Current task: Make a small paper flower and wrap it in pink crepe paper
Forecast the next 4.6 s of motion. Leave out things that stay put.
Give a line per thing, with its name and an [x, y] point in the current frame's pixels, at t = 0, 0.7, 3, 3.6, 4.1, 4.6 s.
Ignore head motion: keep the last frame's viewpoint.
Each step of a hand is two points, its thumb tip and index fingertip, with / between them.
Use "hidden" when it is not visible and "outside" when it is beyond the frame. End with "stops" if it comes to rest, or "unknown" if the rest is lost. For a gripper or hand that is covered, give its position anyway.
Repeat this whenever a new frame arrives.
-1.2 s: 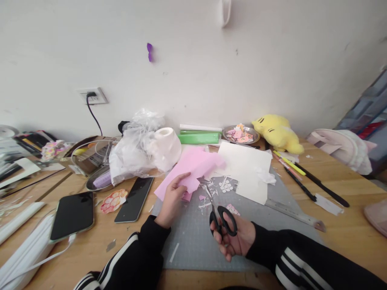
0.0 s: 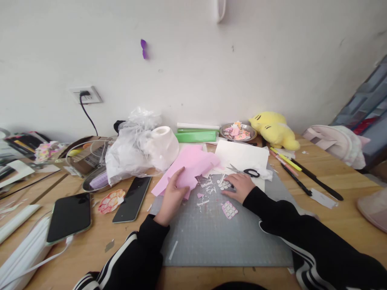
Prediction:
white paper flower cutout: [223, 183] [222, 181] [197, 181] [200, 183] [204, 175] [215, 170]
right hand: [223, 192]/[225, 182] [227, 185]/[226, 187] [201, 190]/[200, 191] [200, 185]/[201, 179] [207, 174]/[209, 174] [213, 168]/[215, 167]

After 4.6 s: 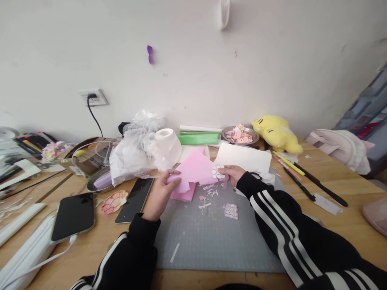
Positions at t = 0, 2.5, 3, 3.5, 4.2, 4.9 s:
pink crepe paper sheet: [193, 172] [175, 179] [178, 178] [177, 177] [185, 181] [184, 180]
white paper flower cutout: [218, 172] [199, 184] [202, 180] [196, 186] [202, 181] [198, 181]
right hand: [215, 171]/[218, 170] [199, 181]/[204, 184] [204, 176]/[209, 179] [200, 183]/[205, 186] [205, 179]/[208, 182] [201, 182]/[207, 190]

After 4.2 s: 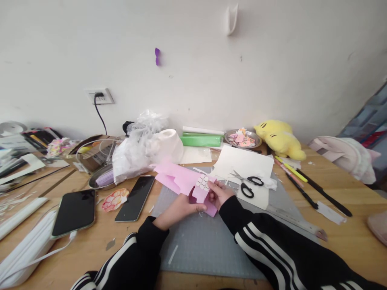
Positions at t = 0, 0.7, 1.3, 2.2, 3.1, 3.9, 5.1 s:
black-handled scissors: [247, 181] [247, 181] [247, 181] [245, 173] [212, 213] stops
white paper flower cutout: [203, 183] [199, 183] [194, 184] [191, 184] hidden [194, 188] [194, 188]
left hand: [208, 209]/[209, 187] [203, 189]/[207, 192] [194, 185]/[195, 188] [191, 183]/[190, 181] unknown
right hand: [206, 181]/[209, 185] [202, 184]/[208, 193] [197, 193]/[199, 198] [244, 177]/[249, 182] [210, 210]/[204, 228] [206, 213]/[203, 225] [206, 207]/[209, 224]

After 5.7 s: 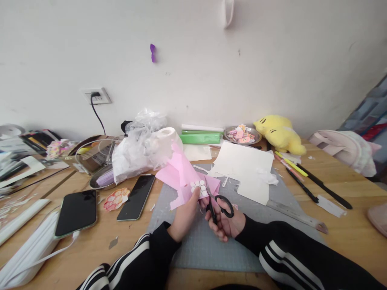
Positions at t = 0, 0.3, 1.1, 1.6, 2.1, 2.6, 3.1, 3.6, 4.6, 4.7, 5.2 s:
black-handled scissors: [215, 201] [215, 203] [214, 201] [213, 199] [214, 198] [216, 195] [218, 196] [217, 195] [215, 192] [216, 192] [212, 187]
white paper flower cutout: [199, 188] [199, 189] [198, 188] [197, 188] [195, 187] [193, 186] [194, 188] [194, 188] [189, 188] stops
right hand: [214, 195]/[206, 218] [213, 194]/[203, 219] [211, 192]/[203, 214] [214, 197]/[207, 213] [213, 193]/[210, 211] [213, 191]/[214, 210] [216, 191]/[218, 213] [218, 191]/[217, 211] [217, 189]/[220, 205] [219, 190]/[221, 204] [213, 185]/[219, 197]

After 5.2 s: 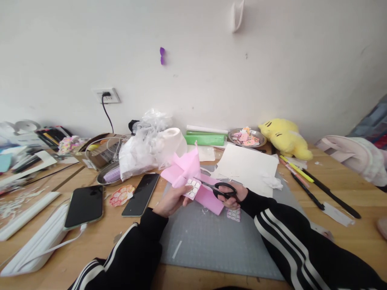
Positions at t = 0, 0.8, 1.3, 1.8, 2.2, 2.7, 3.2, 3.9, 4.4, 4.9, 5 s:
black-handled scissors: [216, 188] [214, 187] [216, 187] [213, 180] [209, 180] [212, 182] [211, 185] [208, 188] [206, 189] stops
white paper flower cutout: [192, 188] [194, 192] [194, 192] [189, 197] [187, 200] [188, 203] [187, 203] [189, 207] stops
left hand: [194, 186]/[192, 194] [196, 188]/[196, 193] [196, 190]/[195, 194] [191, 194]/[189, 201] [190, 198]/[183, 207] [190, 201]/[184, 210] [191, 203]/[185, 210] [191, 205]/[183, 214] [193, 207]/[186, 213] [194, 208]/[189, 213] [194, 211]/[189, 214]
right hand: [217, 186]/[222, 199] [217, 185]/[222, 198] [220, 186]/[224, 196] [218, 176]/[226, 185] [211, 177]/[222, 185] [217, 179]/[224, 189] [215, 182]/[224, 190] [211, 188]/[220, 192] [210, 190]/[218, 193] stops

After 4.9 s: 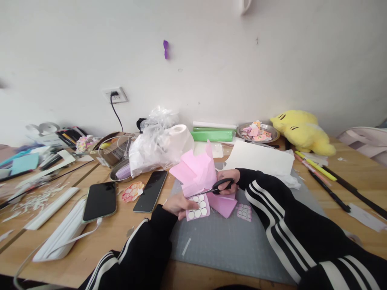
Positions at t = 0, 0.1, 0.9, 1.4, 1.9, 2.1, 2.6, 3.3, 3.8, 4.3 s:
black-handled scissors: [213, 189] [214, 189] [213, 189] [214, 189] [214, 188] [213, 189] [213, 189] [213, 177] [227, 156] hidden
pink crepe paper sheet: [200, 177] [200, 177] [200, 177] [200, 177] [200, 177] [201, 177] [200, 177] [209, 185] stops
white paper flower cutout: [198, 207] [198, 207] [198, 208] [198, 208] [198, 208] [198, 208] [198, 207] [199, 206] [203, 180] [203, 178]
left hand: [202, 208]/[197, 212] [201, 211]/[196, 214] [202, 208]/[199, 213] [201, 209]/[201, 213] [202, 208]/[204, 210] [202, 209]/[207, 208] [201, 209]/[209, 204] [202, 205]/[214, 180] [205, 178]/[197, 165] [204, 176]/[205, 180]
right hand: [218, 189]/[228, 193] [218, 190]/[228, 193] [216, 190]/[226, 194] [219, 190]/[228, 193] [218, 189]/[227, 193] [218, 189]/[226, 193] [219, 187]/[227, 193] [217, 173]/[222, 186] [225, 160]/[229, 161] [225, 157]/[229, 161]

